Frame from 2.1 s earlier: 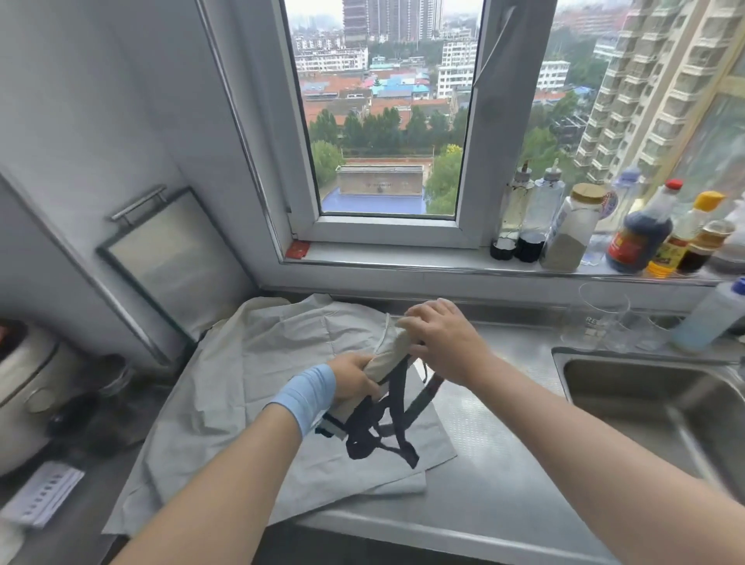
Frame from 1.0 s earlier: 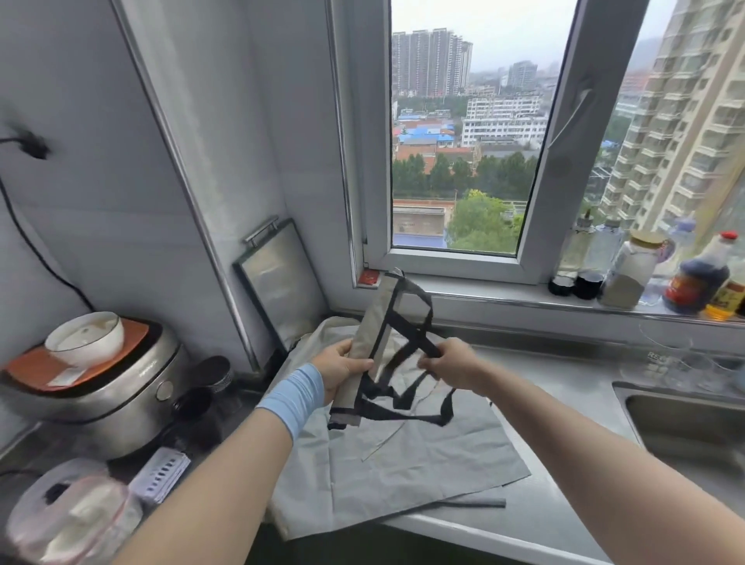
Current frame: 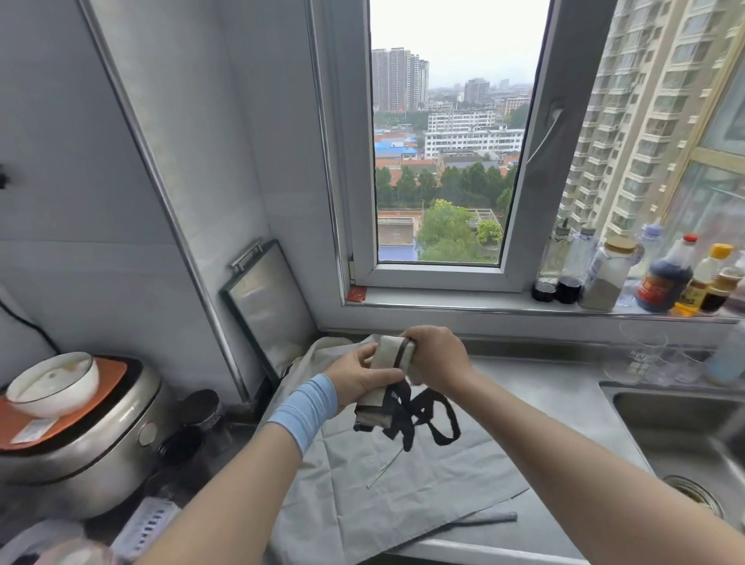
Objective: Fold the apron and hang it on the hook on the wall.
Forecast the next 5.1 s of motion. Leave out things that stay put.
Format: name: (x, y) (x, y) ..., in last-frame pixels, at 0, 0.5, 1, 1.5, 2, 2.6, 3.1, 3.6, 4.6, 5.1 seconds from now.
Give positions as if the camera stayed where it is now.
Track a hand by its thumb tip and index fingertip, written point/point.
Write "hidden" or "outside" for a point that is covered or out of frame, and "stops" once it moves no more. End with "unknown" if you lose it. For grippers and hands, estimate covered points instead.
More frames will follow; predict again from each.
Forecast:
beige apron with black straps: (387, 379) (401, 362) (403, 344) (384, 335) (360, 331) (383, 335) (407, 365) (379, 347) (367, 405) (381, 378)
left hand: (405, 376)/(394, 355) (425, 370)/(416, 352) (425, 356)/(409, 356) (398, 328)/(390, 328) (370, 321)/(366, 323) (394, 325)/(399, 336) (422, 365)/(424, 341) (393, 342)/(397, 339) (380, 395)/(370, 390) (383, 363)/(375, 364)
right hand: (412, 347)/(399, 344) (425, 356)/(400, 350) (400, 322)/(405, 328) (396, 336)/(400, 332) (419, 300)/(431, 319) (414, 353)/(412, 356) (400, 334)/(398, 331) (429, 374)/(400, 370) (421, 371)/(413, 373) (426, 378)/(425, 373)

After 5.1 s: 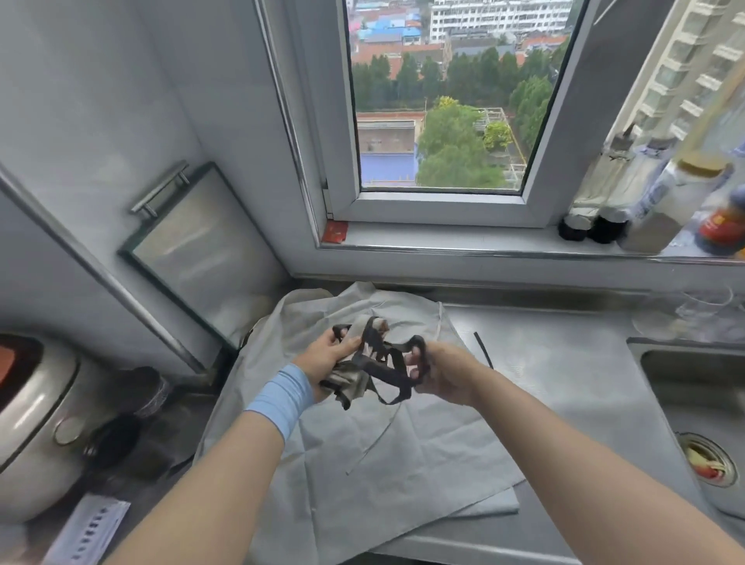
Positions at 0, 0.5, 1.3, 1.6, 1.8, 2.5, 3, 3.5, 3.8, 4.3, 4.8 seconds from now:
beige apron with black straps: (359, 361) (357, 338) (348, 421) (338, 430) (329, 430) (331, 437) (327, 436) (327, 429) (327, 403) (312, 343) (276, 282)
left hand: (361, 342)/(349, 343) (361, 318)/(361, 319) (342, 417)/(338, 411) (327, 418)/(330, 416) (314, 421)/(325, 404) (315, 421)/(317, 417) (316, 413)/(316, 413) (324, 411)/(327, 421) (318, 398)/(326, 394) (302, 360)/(307, 354) (252, 255)/(259, 254)
right hand: (417, 357)/(416, 355) (393, 354)/(397, 359) (341, 400)/(339, 406) (327, 411)/(336, 415) (327, 424)/(329, 423) (314, 412)/(322, 426) (316, 422)/(315, 420) (322, 404)/(322, 416) (325, 367)/(324, 385) (340, 290)/(335, 310) (292, 203)/(297, 219)

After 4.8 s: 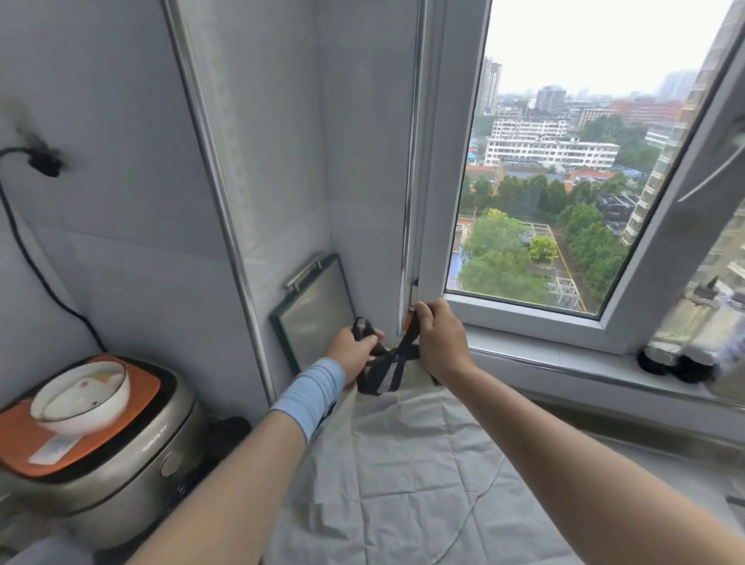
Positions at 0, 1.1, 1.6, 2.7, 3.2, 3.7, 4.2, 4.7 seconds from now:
beige apron with black straps: (393, 365) (394, 87) outside (363, 23) (363, 20) stops
left hand: (379, 338)/(383, 338) (368, 15)/(371, 12) outside outside (343, 11)/outside (329, 15)/outside (318, 17)/(328, 14) (359, 30)/outside
right hand: (421, 303)/(419, 315) (398, 13)/(393, 28) outside (370, 29)/outside (386, 23)/outside (382, 22)/(361, 10) (388, 18)/(366, 0) (381, 13)/outside

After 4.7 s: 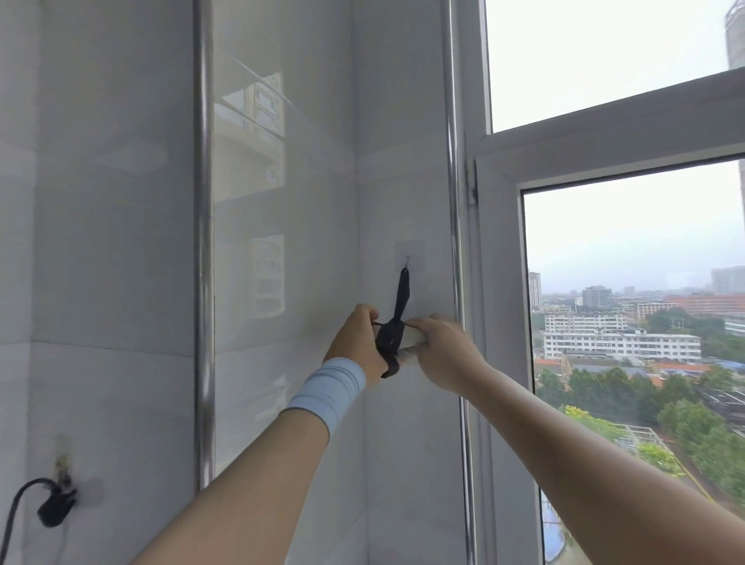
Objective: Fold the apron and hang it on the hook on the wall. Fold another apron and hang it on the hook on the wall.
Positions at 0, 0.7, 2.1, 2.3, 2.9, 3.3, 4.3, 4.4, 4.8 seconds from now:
beige apron with black straps: (398, 343) (398, 341) (400, 352) (401, 363) (408, 348) (408, 348) hidden hidden hidden
left hand: (398, 362)/(377, 319) (390, 361)/(392, 334) (381, 361)/(380, 343) (380, 383)/(380, 367) (412, 407)/(411, 379) outside unknown
right hand: (419, 344)/(399, 327) (389, 333)/(396, 287) (415, 370)/(412, 328) (421, 388)/(408, 347) (442, 417)/(430, 371) outside unknown

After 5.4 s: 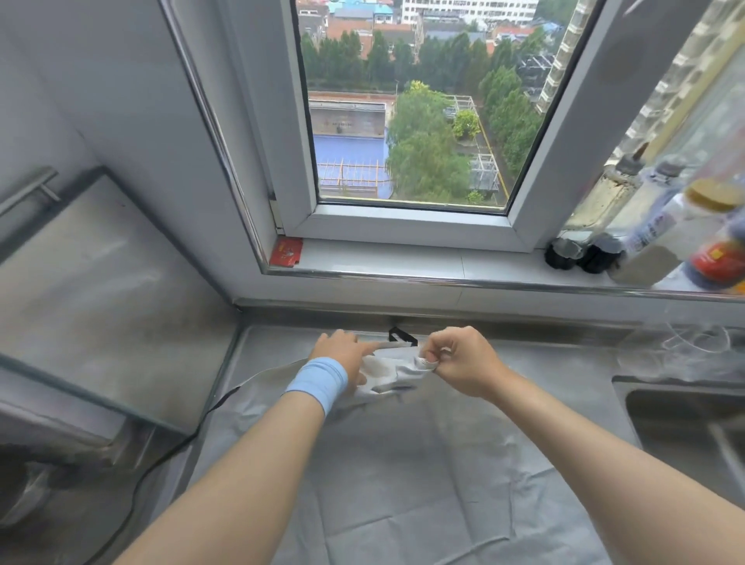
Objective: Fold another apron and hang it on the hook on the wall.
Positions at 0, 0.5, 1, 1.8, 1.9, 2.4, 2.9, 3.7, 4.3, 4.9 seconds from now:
cream apron with white ties: (407, 460) (407, 508) (419, 513) (434, 449) (434, 453) (438, 474) (435, 478) (400, 548) outside outside
left hand: (358, 372)/(379, 343) (360, 427)/(370, 399) (336, 397)/(356, 385) (377, 418)/(387, 398) (374, 435)/(380, 401) (384, 447)/(381, 399) (283, 488)/(267, 458) outside outside/(400, 502) outside
right hand: (436, 362)/(430, 364) (435, 430)/(445, 461) (481, 419)/(444, 382) (423, 411)/(412, 384) (405, 448)/(403, 406) (408, 453)/(404, 420) (400, 471)/(391, 447) outside (455, 540)/(441, 547) outside/(547, 534)

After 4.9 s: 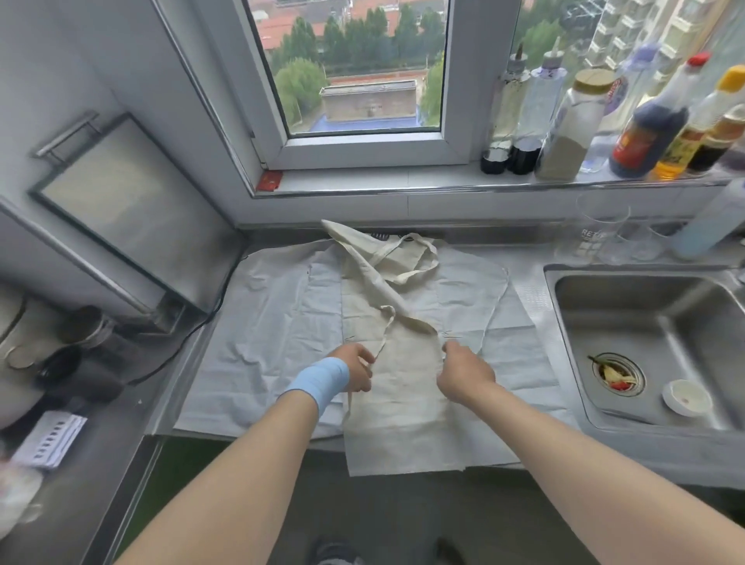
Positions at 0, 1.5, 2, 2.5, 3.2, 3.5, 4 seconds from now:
cream apron with white ties: (425, 361) (423, 338) (421, 344) (412, 330) (423, 353) (435, 350) (440, 356)
left hand: (366, 382)/(375, 367) (407, 289)/(414, 298) (358, 283)/(368, 272) (385, 252)/(394, 253) (442, 332)/(449, 327) (468, 373)/(470, 364) (427, 371)/(411, 369)
right hand: (452, 371)/(447, 356) (431, 318)/(428, 322) (415, 305)/(412, 287) (416, 278)/(417, 291) (486, 343)/(486, 339) (486, 333)/(488, 327) (530, 368)/(526, 354)

